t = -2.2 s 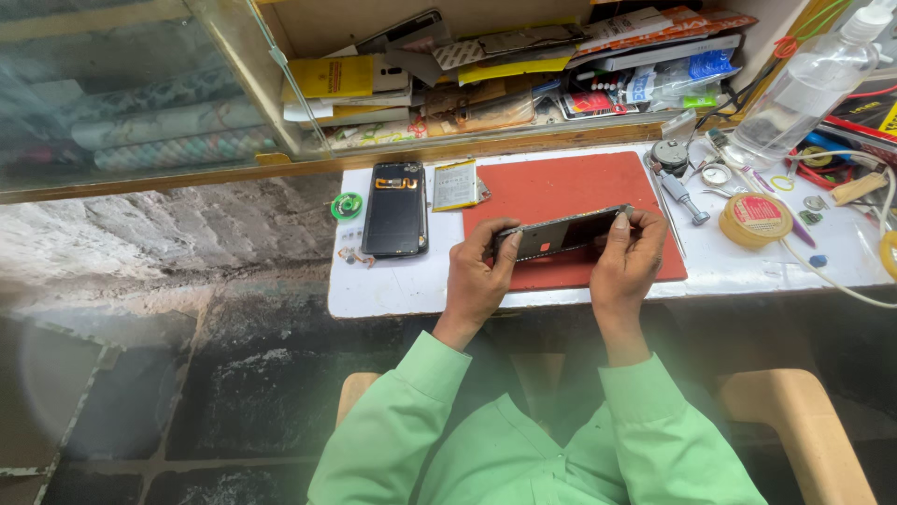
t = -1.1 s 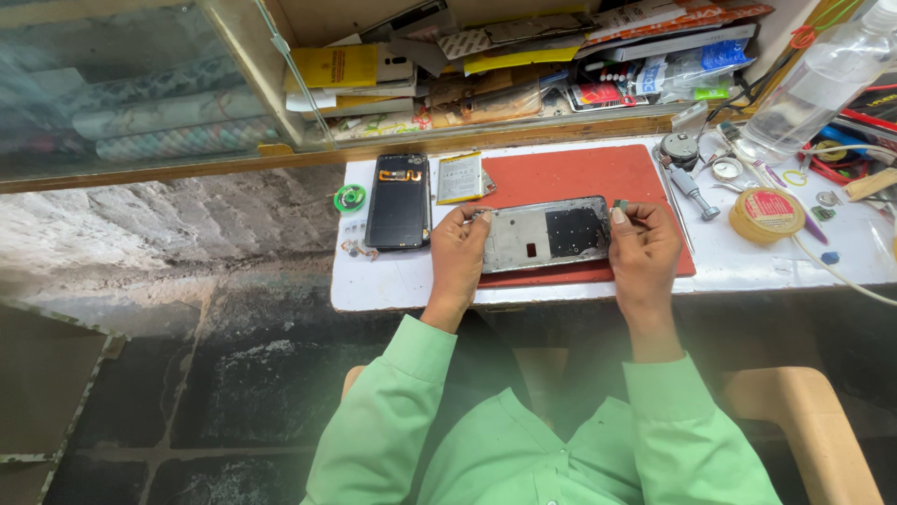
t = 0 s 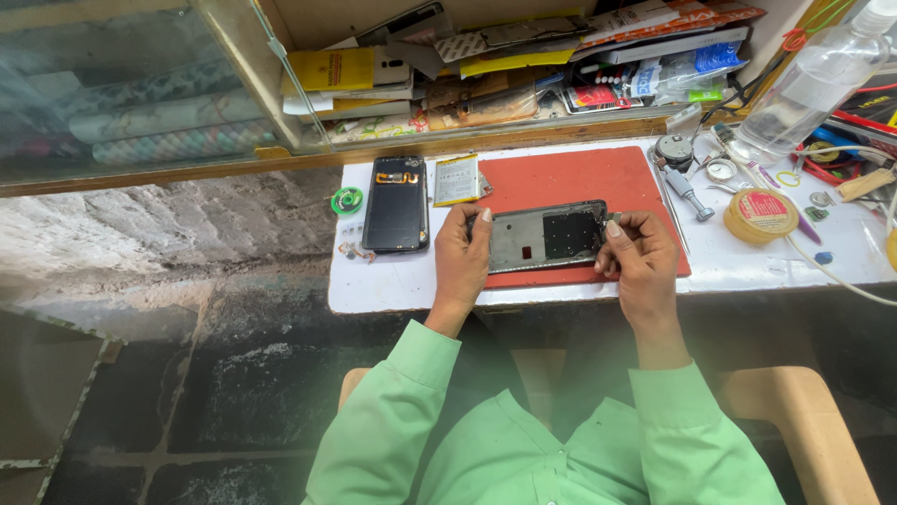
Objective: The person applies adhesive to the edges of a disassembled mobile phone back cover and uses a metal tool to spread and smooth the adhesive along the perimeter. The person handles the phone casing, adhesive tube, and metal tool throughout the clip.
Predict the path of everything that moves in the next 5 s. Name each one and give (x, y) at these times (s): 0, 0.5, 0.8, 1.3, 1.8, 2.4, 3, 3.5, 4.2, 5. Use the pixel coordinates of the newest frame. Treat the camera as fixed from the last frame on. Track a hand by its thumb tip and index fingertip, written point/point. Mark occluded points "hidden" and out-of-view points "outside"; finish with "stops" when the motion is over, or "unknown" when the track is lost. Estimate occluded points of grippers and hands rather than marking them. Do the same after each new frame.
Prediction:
grey metal phone casing: (538, 236) (538, 236) (538, 237) (539, 238) (535, 235) (534, 235) (535, 239) (535, 238) (556, 233) (557, 237)
small flat metal blade: (608, 217) (609, 220) (607, 221) (605, 220) (599, 214) (599, 214) (599, 218) (598, 218) (633, 206) (651, 215)
left hand: (489, 213)/(490, 222) (486, 213)/(490, 221) (485, 215)/(492, 222) (492, 213)/(492, 224) (470, 211)/(487, 212) (468, 208)/(489, 210) (488, 213)/(488, 227) (486, 213)/(491, 222) (508, 232)/(496, 201) (505, 238)/(498, 214)
right hand: (613, 227)/(615, 227) (610, 229)/(611, 231) (609, 229)/(608, 230) (607, 230)/(606, 232) (603, 221)/(601, 225) (602, 221)/(601, 224) (602, 227)/(600, 228) (601, 225)/(600, 228) (631, 212)/(631, 216) (636, 212)/(654, 212)

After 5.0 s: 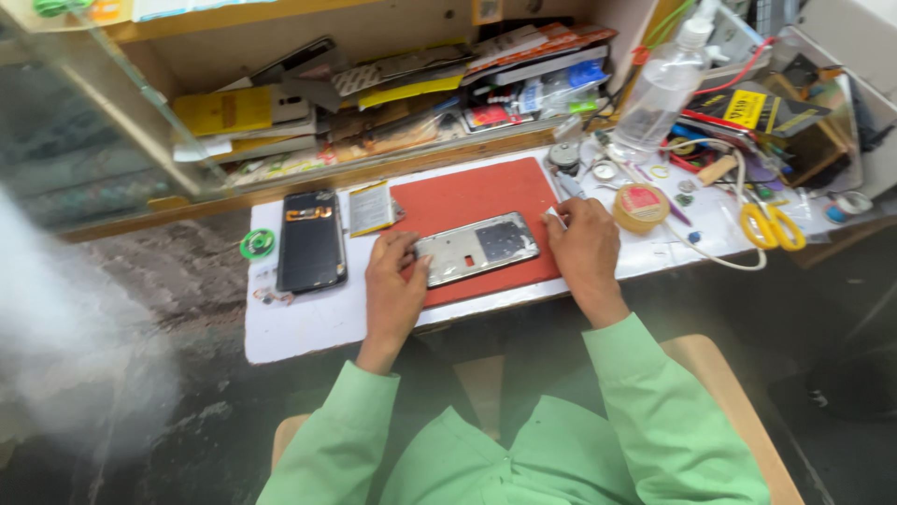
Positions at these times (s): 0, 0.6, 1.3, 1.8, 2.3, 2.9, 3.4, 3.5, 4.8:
white T-7000 adhesive tube: hidden hidden hidden hidden (831, 40) (524, 306) (513, 324) (531, 324) (505, 395)
left hand: (428, 257)/(418, 235) (411, 252)/(415, 246) (409, 247)/(418, 243) (421, 247)/(419, 246) (416, 255)/(414, 253) (498, 351)/(480, 315) (523, 319)/(509, 274) (528, 315)/(516, 273) (487, 399)/(485, 363)
right hand: (545, 214)/(561, 212) (755, 45)/(750, 43) (684, 76)/(689, 67) (712, 50)/(724, 41) (867, 88)/(822, 75) (512, 353)/(511, 306) (584, 352)/(558, 303) (608, 336)/(572, 298) (732, 3)/outside

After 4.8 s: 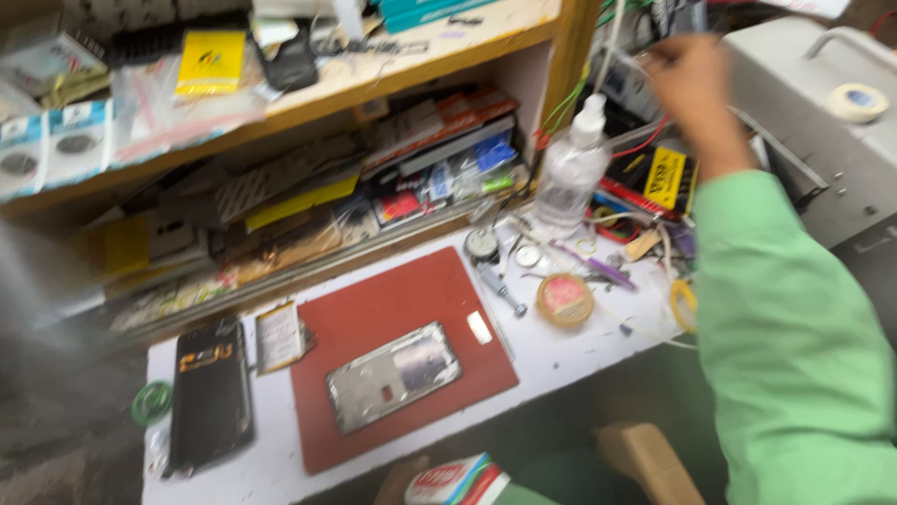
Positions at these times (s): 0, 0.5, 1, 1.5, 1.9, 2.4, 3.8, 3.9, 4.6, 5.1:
grey metal phone casing: (392, 377) (392, 377) (392, 377) (392, 377) (392, 377) (392, 377) (392, 377) (392, 377) (392, 377) (379, 362)
white T-7000 adhesive tube: (457, 484) (465, 491) outside outside outside outside (502, 456) (523, 430) (466, 238) (465, 244)
small white tube cap: hidden hidden hidden hidden hidden hidden (461, 454) (480, 412) (425, 222) (428, 223)
left hand: (437, 492)/(434, 448) outside/(423, 504) outside outside outside outside outside outside (372, 386)/(335, 332) (374, 388)/(330, 343)
right hand: (638, 53)/(646, 43) (506, 504)/(492, 434) outside outside outside outside/(478, 493) (523, 471)/(516, 442) (543, 450)/(540, 421) (470, 251)/(481, 234) (486, 236)/(504, 222)

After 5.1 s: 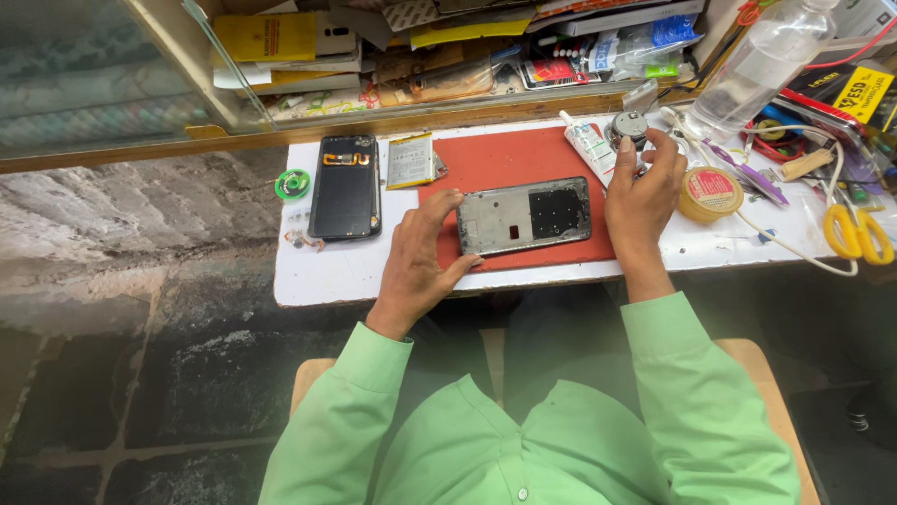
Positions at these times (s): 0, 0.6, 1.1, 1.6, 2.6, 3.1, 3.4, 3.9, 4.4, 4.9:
right hand: (625, 143)/(650, 133) (535, 248)/(537, 240) (505, 246)/(510, 238) (507, 245)/(509, 239) (562, 212)/(556, 183) (556, 223)/(542, 190) (546, 233)/(523, 202) (542, 236)/(532, 212) (538, 235)/(556, 257) (605, 211)/(619, 202)

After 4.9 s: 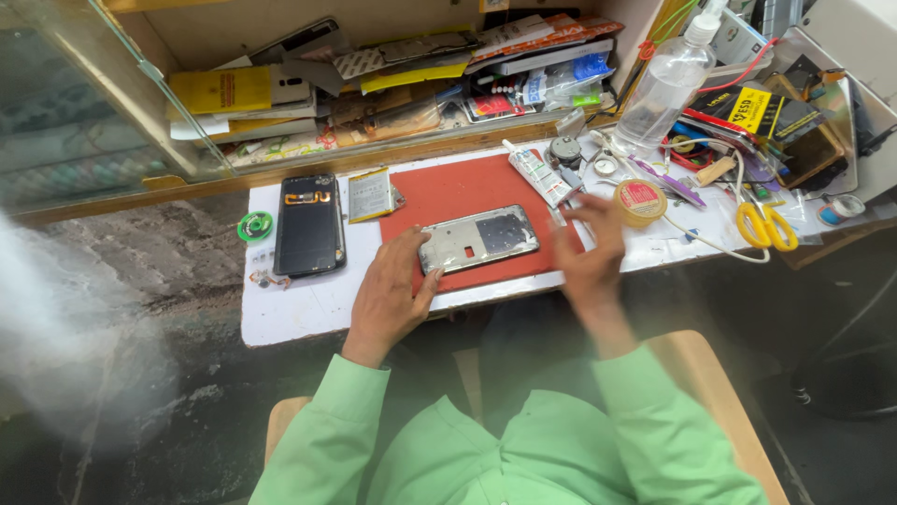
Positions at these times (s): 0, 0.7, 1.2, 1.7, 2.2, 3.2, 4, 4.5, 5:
white T-7000 adhesive tube: (537, 175) (537, 175) (553, 168) (660, 128) (605, 190) (604, 202) stops
small white tube cap: (509, 144) (509, 144) (522, 149) (631, 91) hidden hidden hidden hidden hidden
purple toothbrush: (666, 181) (666, 181) (666, 181) (666, 181) (666, 181) (666, 181) (660, 180) (656, 174) (646, 175)
left hand: (438, 272)/(423, 235) (439, 271)/(430, 258) (441, 273)/(430, 260) (441, 273)/(429, 261) (440, 272)/(428, 261) (434, 269)/(426, 266) (446, 279)/(418, 232) stops
right hand: (555, 225)/(565, 216) (542, 209)/(566, 179) (567, 193)/(574, 166) (659, 157)/(682, 131) (600, 220)/(624, 188) (613, 233)/(621, 216) (679, 215)/(685, 198) (657, 223)/(663, 198) (603, 226)/(609, 204)

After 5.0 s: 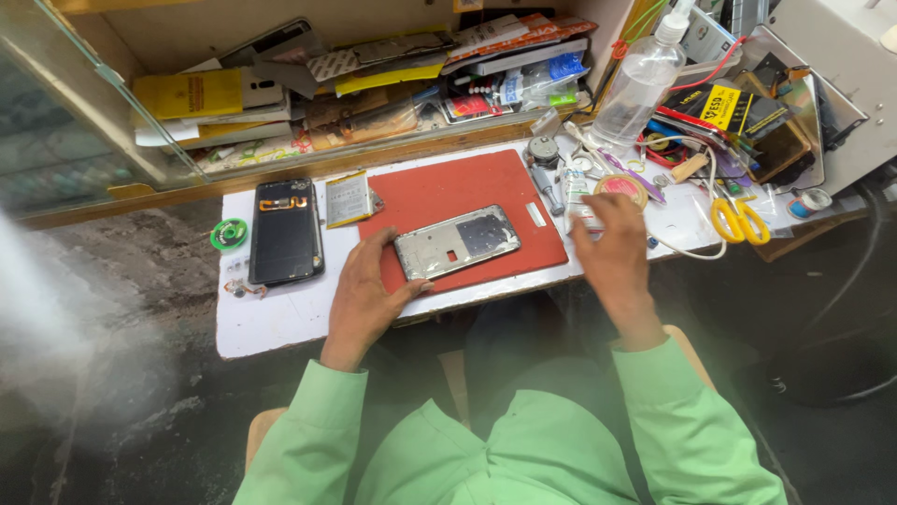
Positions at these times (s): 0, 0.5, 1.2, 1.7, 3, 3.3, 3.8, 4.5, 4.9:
white T-7000 adhesive tube: (580, 196) (589, 169) (479, 347) (505, 351) (560, 331) (557, 310) (505, 276) (464, 273) (452, 261)
small white tube cap: hidden (557, 139) (410, 297) (444, 352) hidden (336, 251) stops
left hand: (427, 286)/(389, 232) (392, 253)/(382, 245) (452, 342)/(456, 309) (453, 364)/(451, 340) (365, 248)/(341, 229) (431, 272)/(384, 242) (422, 264)/(399, 236) (418, 260)/(400, 250) (416, 259)/(396, 238)
right hand: (582, 221)/(587, 200) (619, 198)/(620, 189) (537, 389)/(546, 346) (556, 356)/(541, 341) (578, 346)/(577, 324) (574, 322)/(578, 302) (524, 289)/(532, 269) (481, 283)/(488, 263) (469, 273)/(477, 254)

